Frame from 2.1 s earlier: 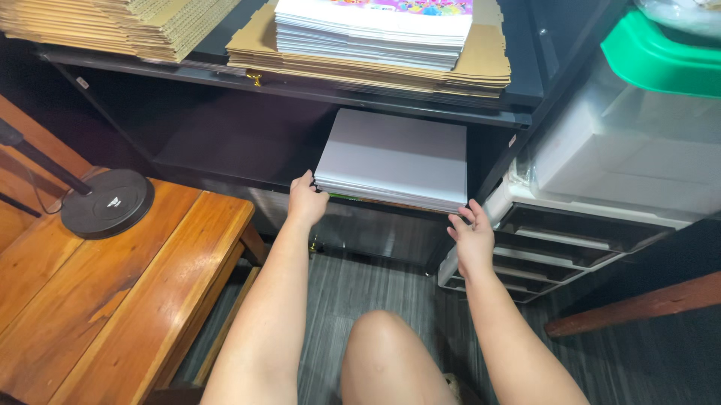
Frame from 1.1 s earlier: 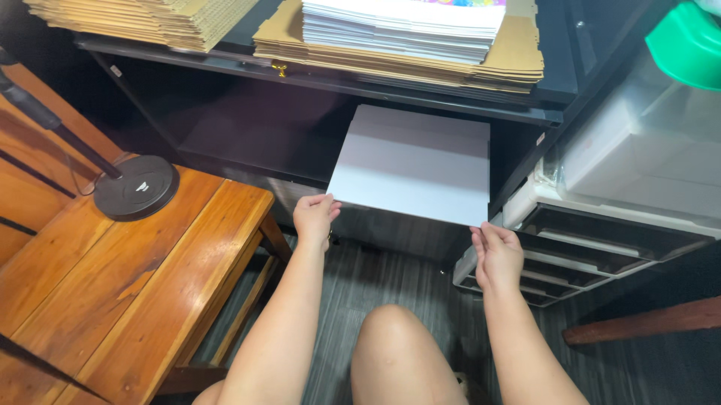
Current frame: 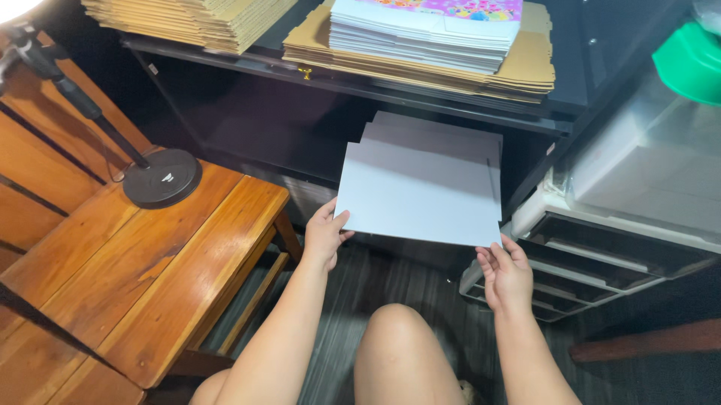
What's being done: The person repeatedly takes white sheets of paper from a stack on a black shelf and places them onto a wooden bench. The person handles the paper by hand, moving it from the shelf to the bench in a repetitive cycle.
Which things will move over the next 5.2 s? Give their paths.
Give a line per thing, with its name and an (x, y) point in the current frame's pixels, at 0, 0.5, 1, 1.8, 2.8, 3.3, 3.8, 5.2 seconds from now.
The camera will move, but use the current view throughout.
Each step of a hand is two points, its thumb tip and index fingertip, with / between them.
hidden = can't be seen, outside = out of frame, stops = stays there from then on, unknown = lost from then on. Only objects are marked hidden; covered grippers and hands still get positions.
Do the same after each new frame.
white paper sheet: (420, 192) (301, 216) (206, 263) (205, 255) (189, 256) stops
left hand: (348, 210)/(338, 198) (234, 272)/(214, 259) (163, 341)/(131, 334) (177, 335)/(143, 328) (185, 340)/(164, 336) (188, 344)/(169, 336) (187, 346)/(169, 338) (191, 295)/(181, 292)
right hand: (495, 244)/(499, 236) (394, 237)/(398, 225) (301, 242)/(301, 233) (295, 243)/(300, 232) (273, 229)/(271, 222) (275, 228)/(270, 217) (272, 229)/(264, 220) (252, 274)/(240, 253)

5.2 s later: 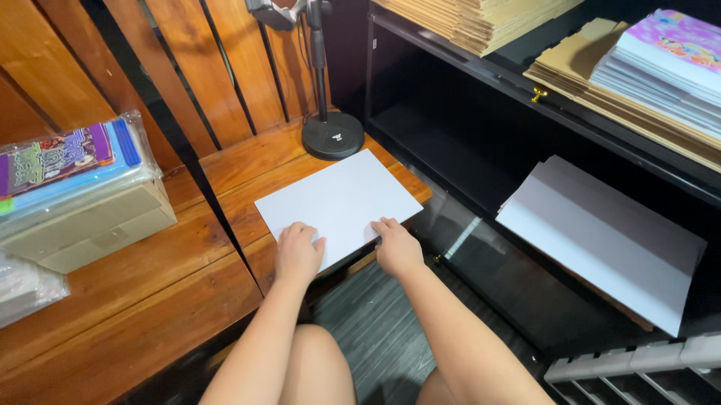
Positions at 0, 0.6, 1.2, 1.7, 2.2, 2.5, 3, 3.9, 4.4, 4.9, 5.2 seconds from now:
white paper sheet: (337, 206) (339, 203) (340, 205) (340, 205) (340, 204) (340, 204) (338, 205) (321, 209) stops
white paper sheet: (598, 241) (598, 241) (598, 241) (598, 241) (598, 241) (598, 241) (598, 241) (598, 241) (602, 233) (593, 245) (578, 251)
left hand: (323, 240)/(316, 233) (342, 229)/(336, 211) (341, 228)/(334, 211) (340, 228)/(332, 212) (340, 228)/(332, 212) (341, 229)/(332, 212) (340, 227)/(332, 209) (413, 237)/(409, 226) (513, 232)/(493, 207) (503, 236)/(489, 221) (492, 239)/(474, 230)
right hand: (379, 248)/(376, 225) (375, 252)/(375, 225) (370, 261)/(374, 227) (370, 259)/(374, 227) (369, 259)/(374, 227) (370, 260)/(373, 226) (368, 263)/(373, 227) (653, 338)/(670, 341) (663, 335)/(681, 334) (654, 332)/(666, 344) (642, 339)/(657, 350)

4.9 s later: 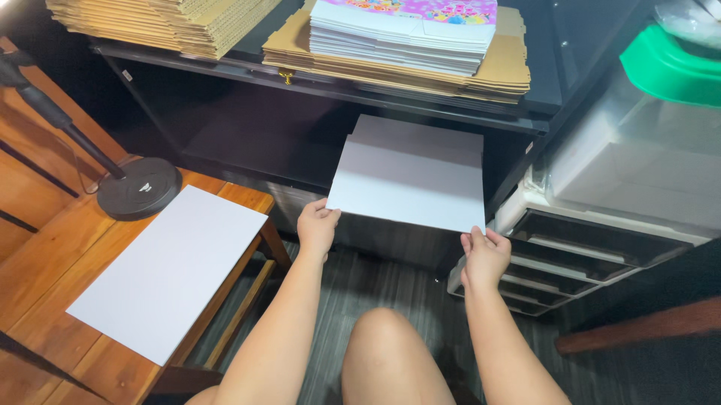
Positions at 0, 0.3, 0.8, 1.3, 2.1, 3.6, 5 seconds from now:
white paper sheet: (410, 182) (402, 192) (398, 206) (379, 208) (253, 229) (168, 266) (170, 267)
left hand: (339, 210)/(326, 202) (330, 218)/(317, 217) (325, 242)/(309, 225) (308, 249)/(292, 233) (179, 289)/(165, 278) (174, 354)/(141, 344) (175, 359)/(153, 351)
right hand: (476, 227)/(488, 230) (470, 237)/(484, 238) (472, 248)/(482, 240) (459, 248)/(466, 237) (355, 233)/(357, 222) (265, 226)/(263, 213) (270, 220)/(266, 214)

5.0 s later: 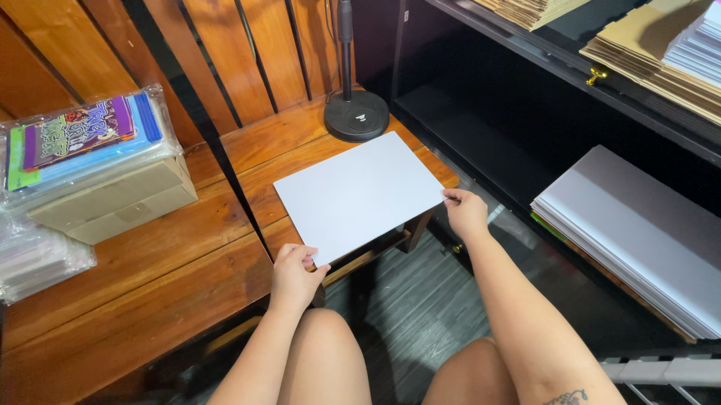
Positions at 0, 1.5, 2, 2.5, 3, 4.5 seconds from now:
left hand: (327, 270)/(316, 252) (345, 237)/(338, 226) (483, 267)/(481, 259) (540, 224)/(534, 208) (551, 228)/(540, 194) (546, 222)/(545, 199)
right hand: (448, 201)/(446, 193) (522, 267)/(525, 257) (642, 358)/(654, 348) (682, 332)/outside (699, 336)/outside (695, 334)/(715, 336)

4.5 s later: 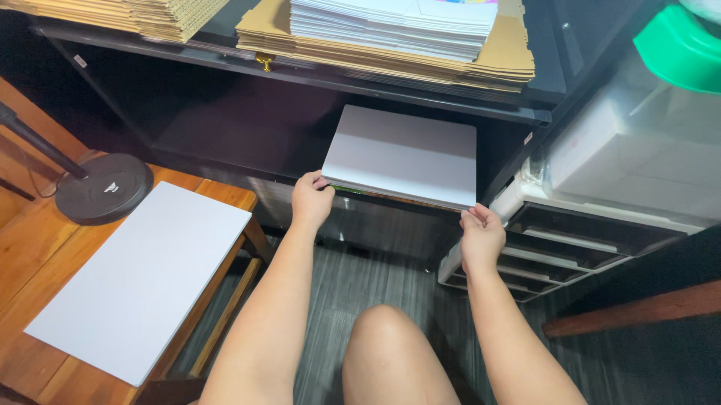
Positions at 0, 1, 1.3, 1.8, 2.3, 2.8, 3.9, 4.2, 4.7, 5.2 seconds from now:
white paper sheet: (403, 154) (395, 184) (394, 195) (393, 200) (381, 204) (291, 233) (150, 268) (150, 268) (144, 272) (143, 272)
left hand: (331, 193)/(322, 174) (314, 216)/(302, 208) (300, 221)/(300, 224) (303, 204)/(307, 187) (291, 223)/(293, 203) (195, 297)/(189, 274) (95, 367)/(72, 355) (97, 363)/(74, 354) (109, 366)/(75, 360) (110, 366)/(75, 360)
right hand: (462, 213)/(473, 206) (475, 237)/(477, 236) (479, 249)/(484, 251) (480, 254)/(480, 235) (479, 254)/(475, 236) (406, 234)/(399, 225) (253, 201)/(246, 199) (249, 201)/(243, 199) (248, 208)/(241, 205) (247, 208)/(240, 204)

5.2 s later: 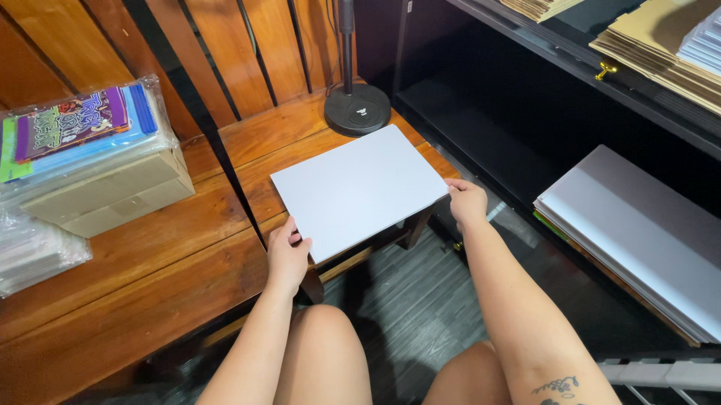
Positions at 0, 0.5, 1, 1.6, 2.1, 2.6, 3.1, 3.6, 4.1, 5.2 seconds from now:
left hand: (308, 241)/(291, 221) (309, 242)/(290, 221) (310, 240)/(291, 220) (307, 242)/(290, 223) (309, 244)/(307, 228) (311, 245)/(312, 232) (310, 242)/(306, 233) (352, 213)/(349, 205) (512, 226)/(512, 220) (560, 223)/(540, 197)
right hand: (450, 187)/(445, 181) (448, 190)/(444, 184) (448, 190)/(445, 184) (448, 191)/(446, 185) (448, 192)/(446, 188) (448, 219)/(450, 186) (448, 246)/(462, 206) (591, 334)/(590, 323) (679, 351)/(701, 346) (705, 341)/outside

